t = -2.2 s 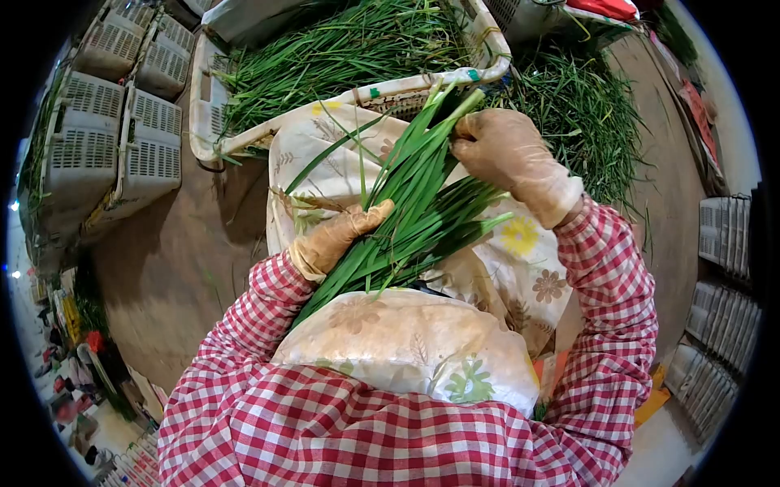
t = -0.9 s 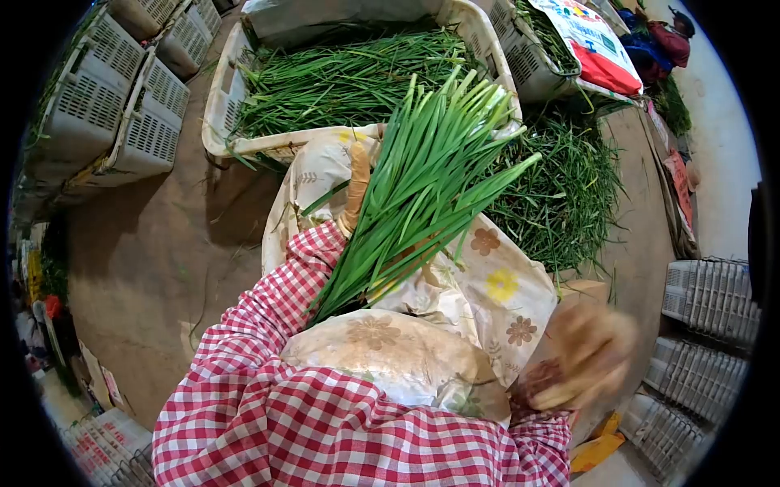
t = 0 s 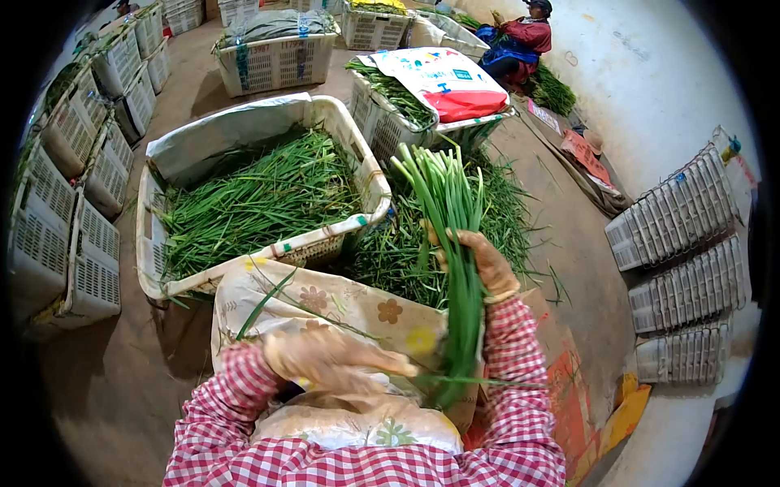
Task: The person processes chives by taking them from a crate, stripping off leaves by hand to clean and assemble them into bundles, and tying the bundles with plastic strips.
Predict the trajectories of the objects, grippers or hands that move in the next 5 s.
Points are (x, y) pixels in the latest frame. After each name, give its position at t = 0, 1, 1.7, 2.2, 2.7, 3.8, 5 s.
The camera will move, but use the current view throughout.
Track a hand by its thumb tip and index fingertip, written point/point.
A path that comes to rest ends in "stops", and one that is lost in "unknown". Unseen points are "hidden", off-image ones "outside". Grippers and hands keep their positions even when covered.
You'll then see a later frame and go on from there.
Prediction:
bunch of chives: (461, 262) (374, 283) (389, 297) (483, 216) (599, 252) (542, 432) (527, 351)
left hand: (376, 386)/(403, 352) (380, 253)/(389, 207) (397, 234)/(400, 214) (574, 309)/(605, 289) (616, 236)/(628, 217) (487, 311)/(514, 297) (387, 271)/(382, 286)
right hand: (455, 232)/(436, 229) (429, 178)/(417, 145) (376, 308)/(410, 251) (443, 272)/(477, 236) (578, 280)/(608, 248) (551, 400)/(554, 401) (512, 342)/(537, 325)

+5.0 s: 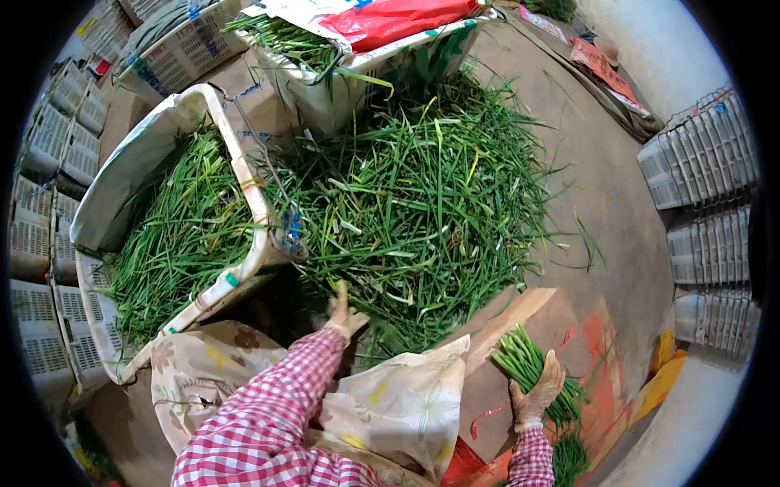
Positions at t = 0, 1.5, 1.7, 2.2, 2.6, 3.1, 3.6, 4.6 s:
bunch of chives: (539, 375) (530, 382) (524, 367) (533, 387) stops
white lined crate of chives: (183, 231) (183, 231) (183, 231) (172, 253) (174, 251) (170, 258) (170, 260) (166, 254)
left hand: (342, 281)/(348, 291) (246, 250)/(238, 232) (76, 304)/(80, 290) (108, 343)/(99, 342) (108, 344)/(105, 347) (109, 344)/(105, 344) (108, 344)/(105, 345) (91, 338)/(83, 341)
right hand: (512, 379)/(550, 355) (510, 385)/(547, 358) (515, 384)/(545, 349) (181, 288)/(180, 249) (164, 320)/(130, 290) (159, 294)/(131, 271) (178, 330)/(147, 299) (147, 260)/(153, 251)

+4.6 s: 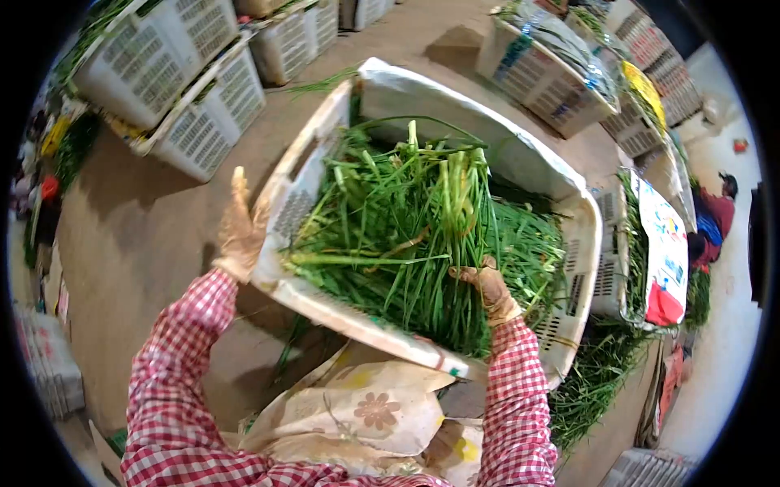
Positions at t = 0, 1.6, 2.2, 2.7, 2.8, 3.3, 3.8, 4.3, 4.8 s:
bunch of chives: (457, 243) (630, 301) (614, 463) (562, 467) (571, 485) (633, 471) (609, 462) (620, 483) outside
white lined crate of chives: (424, 231) (434, 216) stops
left hand: (278, 201)/(248, 172) (591, 374)/(656, 278) (621, 474)/(647, 431) (569, 460)/(599, 460) (580, 471)/(610, 475) (497, 483)/(493, 480) (480, 434)/(474, 439) (556, 480)/outside (599, 486)/outside
right hand: (459, 262)/(456, 249) (538, 328)/(544, 310) (618, 470)/(668, 438) outside outside unknown

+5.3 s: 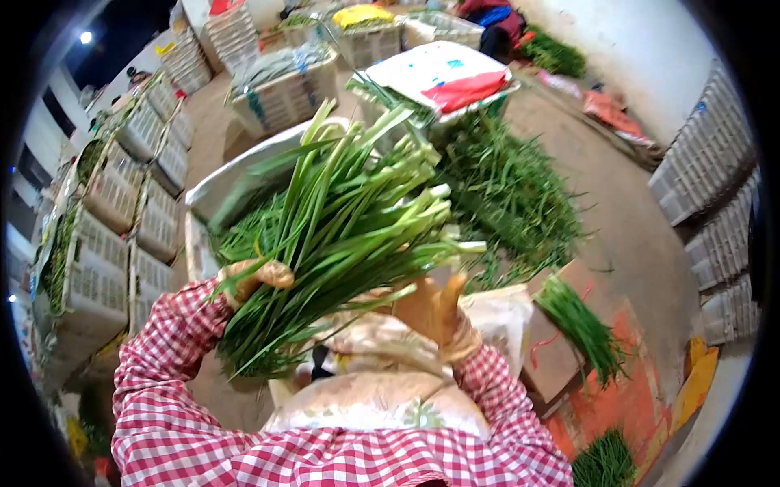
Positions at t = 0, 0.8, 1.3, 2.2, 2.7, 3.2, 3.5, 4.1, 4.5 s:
bunch of chives: (329, 243) (314, 327) (327, 338) (332, 330) (340, 331) (328, 334) stops
left hand: (271, 268)/(290, 283) (285, 369)/(302, 375) (291, 367)/(308, 372) (287, 366)/(304, 369) (292, 366)/(308, 371) (288, 369)/(305, 372) (287, 368)/(304, 370) (284, 359)/(302, 360) (281, 361)/(298, 360)
right hand: (469, 272)/(393, 242) (358, 294)/(362, 284) (455, 209)/(456, 208) (414, 247)/(409, 231) (384, 297)/(385, 298) (510, 185)/(515, 171) (405, 285)/(399, 281) (472, 228)/(475, 212) (392, 297)/(391, 290)

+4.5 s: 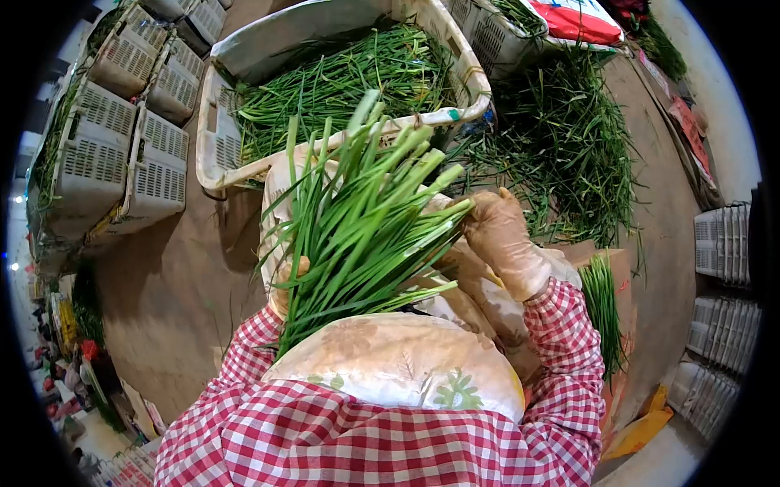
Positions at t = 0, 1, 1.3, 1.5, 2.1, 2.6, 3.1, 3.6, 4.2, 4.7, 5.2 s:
bunch of chives: (360, 237) (363, 234) (375, 232) (374, 229) (391, 238) (398, 241) (401, 259) (397, 245) (406, 248) (407, 279) (406, 290)
left hand: (289, 261)/(311, 262) (302, 255)/(317, 251) (328, 283)/(340, 273) (339, 302)/(353, 289) (341, 283)/(353, 280) (360, 310)/(370, 276) (383, 315)/(396, 257) (341, 309)/(354, 285) (366, 309)/(373, 261) (377, 321)/(396, 276) (395, 296)/(418, 252)
right hand: (456, 219)/(457, 209) (562, 153)/(561, 152) (454, 180)/(458, 150) (415, 219)/(416, 197) (563, 158)/(564, 145) (575, 149)/(570, 143) (449, 225)/(443, 208) (545, 142)/(549, 130) (506, 187)/(509, 183) (465, 225)/(473, 213) (519, 163)/(516, 153)

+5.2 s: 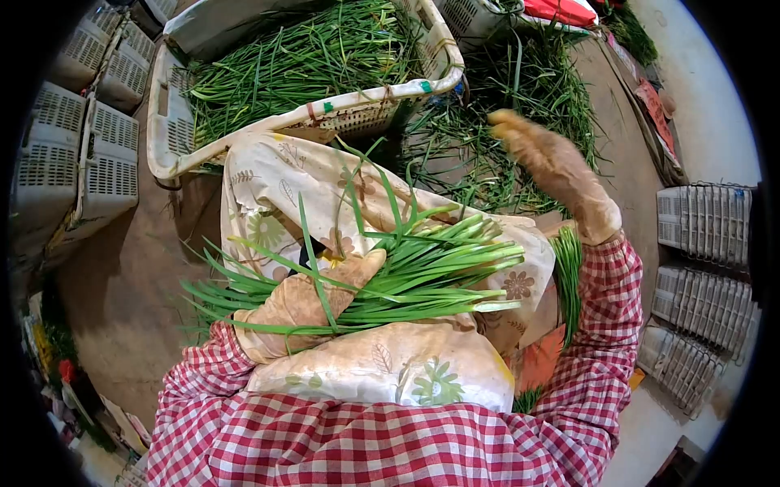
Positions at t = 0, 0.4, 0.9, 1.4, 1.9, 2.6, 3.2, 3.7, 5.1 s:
bunch of chives: (396, 278) (387, 281) (398, 281) (341, 234) (337, 230) (363, 231) (355, 224) (335, 228) (576, 179)
left hand: (388, 287)/(403, 235) (377, 306)/(396, 257) (363, 297)/(380, 256) (282, 268)/(298, 234) (283, 271)/(299, 231) (325, 294)/(339, 259) (293, 259)/(315, 228) (289, 248)/(311, 216) (246, 92)/(279, 98)
right hand: (508, 141)/(500, 129) (437, 217)/(437, 213) (460, 189)/(432, 163) (472, 168)/(458, 196) (606, 99)/(611, 89) (487, 87)/(485, 75) (545, 28)/(546, 29) (512, 90)/(500, 90) (590, 178)/(570, 176)

